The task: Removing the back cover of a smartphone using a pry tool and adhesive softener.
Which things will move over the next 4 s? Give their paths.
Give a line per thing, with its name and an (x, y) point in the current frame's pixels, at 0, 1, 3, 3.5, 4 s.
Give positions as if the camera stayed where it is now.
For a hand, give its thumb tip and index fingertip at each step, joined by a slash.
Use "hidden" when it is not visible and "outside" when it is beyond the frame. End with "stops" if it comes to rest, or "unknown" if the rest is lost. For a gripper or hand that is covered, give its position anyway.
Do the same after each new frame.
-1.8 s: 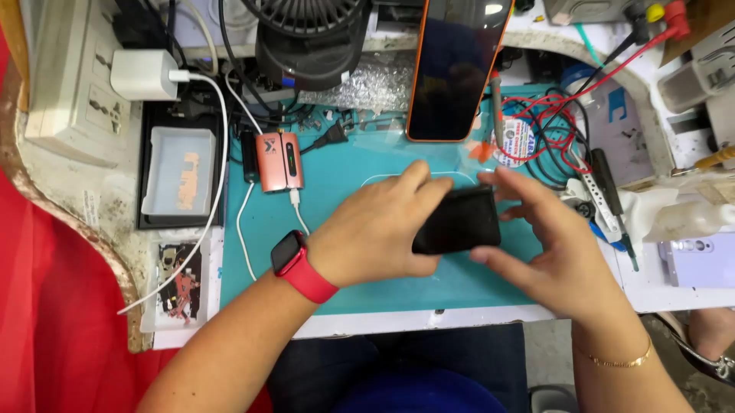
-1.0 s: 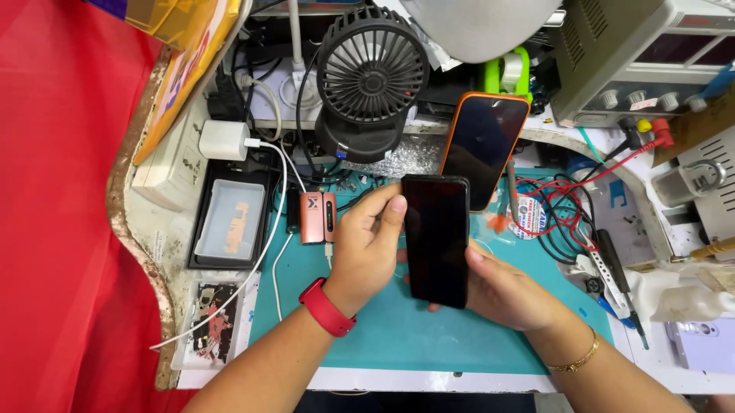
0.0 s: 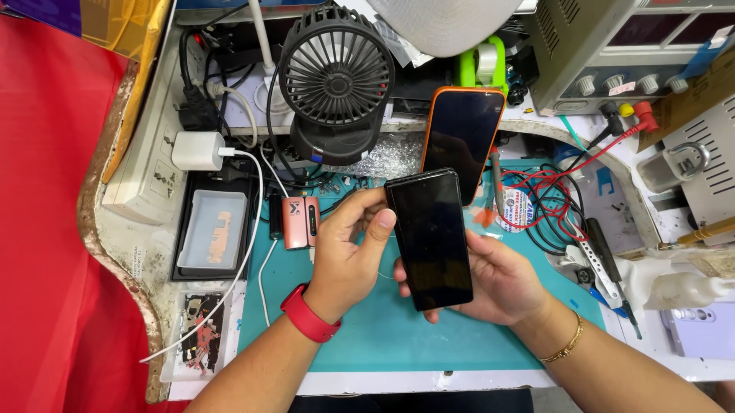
left hand: (388, 208)/(396, 192) (384, 208)/(394, 191) (348, 187)/(356, 171) (343, 187)/(349, 170) (354, 194)/(360, 176)

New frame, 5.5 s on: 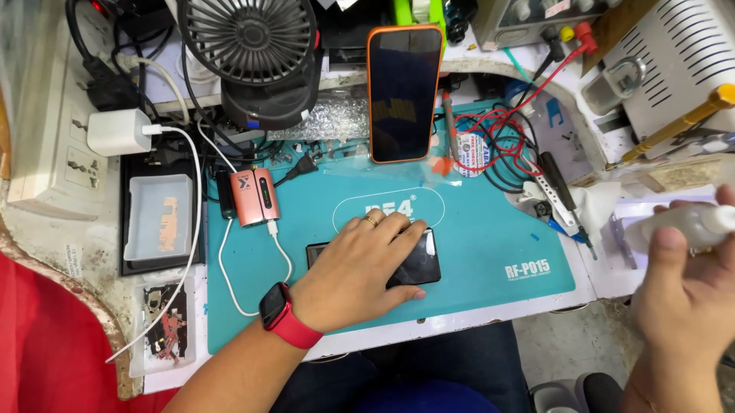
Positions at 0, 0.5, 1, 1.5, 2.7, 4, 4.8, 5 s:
clear needle-tip squeeze bottle: (680, 227) (510, 301) (485, 324) (480, 322) (483, 331) outside (632, 233) (641, 233)
left hand: (422, 298)/(421, 231) (420, 292)/(408, 220) (407, 268)/(406, 213) (407, 265)/(408, 215) (410, 264)/(407, 215) (410, 278)/(406, 221) stops
right hand: (663, 230)/(708, 193) (510, 318)/(511, 273) (487, 334)/(470, 300) (479, 334)/(461, 308) (480, 340)/(462, 319) outside (640, 240)/(709, 217) (599, 257)/(600, 245)

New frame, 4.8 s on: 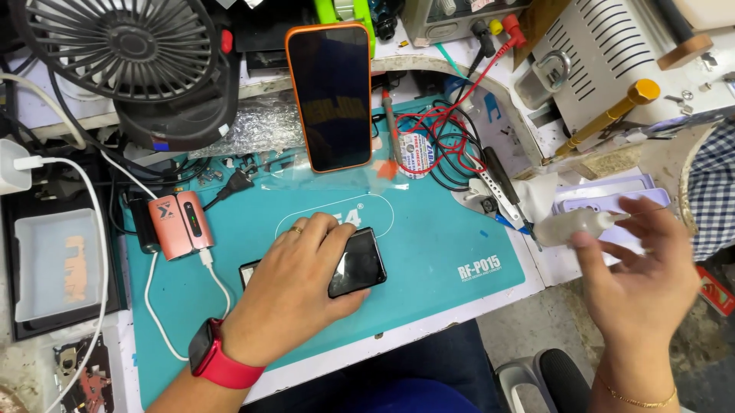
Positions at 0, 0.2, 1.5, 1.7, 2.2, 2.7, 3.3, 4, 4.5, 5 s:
metal pry blade with blue-black handle: (496, 213) (496, 213) (471, 201) (472, 203) (473, 203) (477, 204) (483, 198) (455, 196) (443, 210) (415, 268)
left hand: (364, 292)/(354, 231) (365, 292)/(353, 232) (367, 298)/(348, 237) (368, 298)/(348, 236) (368, 297)/(348, 235) (368, 298)/(348, 235) (366, 300)/(346, 239) (366, 300)/(346, 238) (359, 285)/(342, 227) (365, 283)/(360, 218)
right hand: (579, 230)/(637, 203) (543, 252)/(543, 241) (469, 217)/(483, 199) (469, 217)/(491, 200) (471, 220)/(489, 199) (476, 221)/(501, 209) (489, 207)/(502, 191) (453, 206)/(459, 183) (435, 206)/(433, 217) (404, 266)/(406, 276)

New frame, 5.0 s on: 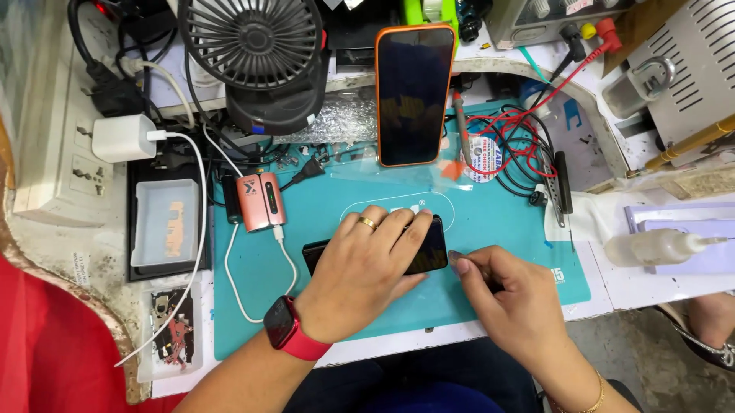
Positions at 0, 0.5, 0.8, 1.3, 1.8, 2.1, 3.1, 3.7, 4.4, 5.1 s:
black smartphone: (381, 250) (380, 252) (379, 252) (379, 254) (378, 254) (378, 254) (380, 254) (379, 255) (381, 247) (369, 240)
metal pry blade with blue-black handle: (473, 268) (471, 275) (473, 273) (469, 277) (468, 279) (469, 280) (468, 276) (482, 311) (479, 300) (459, 269)
left hand: (421, 277)/(425, 212) (417, 272)/(423, 215) (422, 271)/(420, 216) (422, 272)/(419, 220) (422, 269)/(416, 221) (422, 271)/(415, 222) (423, 279)/(418, 225) (422, 275)/(419, 225) (425, 273)/(409, 198) (384, 244)/(347, 198)
right hand: (462, 265)/(462, 275) (460, 271)/(464, 276) (461, 268)/(458, 272) (457, 273)/(466, 284) (456, 274)/(468, 287) (456, 271)/(467, 285) (456, 271)/(467, 289) (456, 266)/(471, 292) (469, 255)/(465, 280) (438, 247)/(442, 251)

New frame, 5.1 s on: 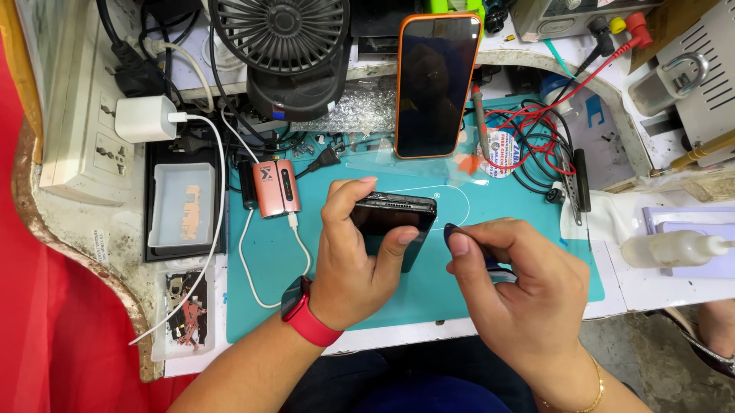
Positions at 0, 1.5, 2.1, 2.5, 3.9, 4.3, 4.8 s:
metal pry blade with blue-black handle: (480, 259) (482, 246) (529, 257) (503, 263) (494, 259) stops
left hand: (406, 231)/(370, 184) (444, 245)/(359, 178) (405, 239)/(434, 173) (412, 250)/(444, 190) (408, 237)/(444, 195) stops
right hand: (460, 237)/(464, 241) (457, 220)/(460, 232) (508, 244)/(502, 243) (484, 255)/(482, 262) (476, 248)/(477, 256) stops

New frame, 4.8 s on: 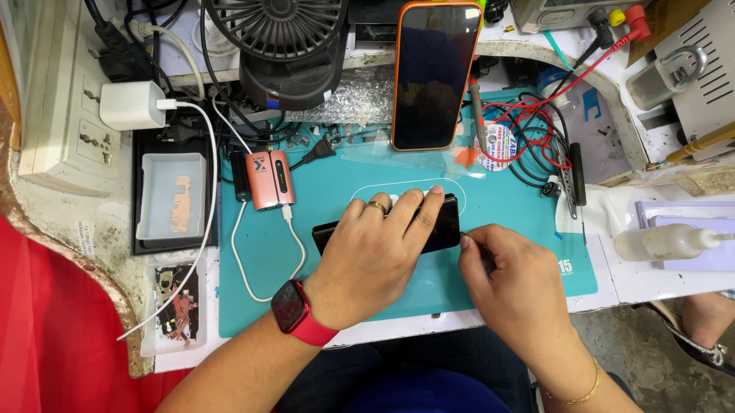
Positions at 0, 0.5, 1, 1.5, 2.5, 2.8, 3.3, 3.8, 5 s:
clear needle-tip squeeze bottle: (663, 243) (663, 243) (663, 243) (657, 243) (494, 339) (494, 339) (495, 345) (669, 267) (647, 251)
left hand: (403, 230)/(436, 188) (404, 241)/(435, 186) (413, 263)/(429, 198) (433, 277)/(432, 202) (427, 274)/(435, 210) (429, 276)/(435, 210) (431, 275)/(435, 207) (431, 267)/(430, 200) (431, 265)/(422, 200)
right hand: (470, 244)/(470, 253) (472, 239)/(471, 257) (639, 275)/(677, 272) (634, 244)/(698, 225) (486, 328)/(475, 304) (486, 327)/(474, 306) (487, 333)/(473, 311) (654, 275)/(705, 259) (471, 269)/(491, 253)

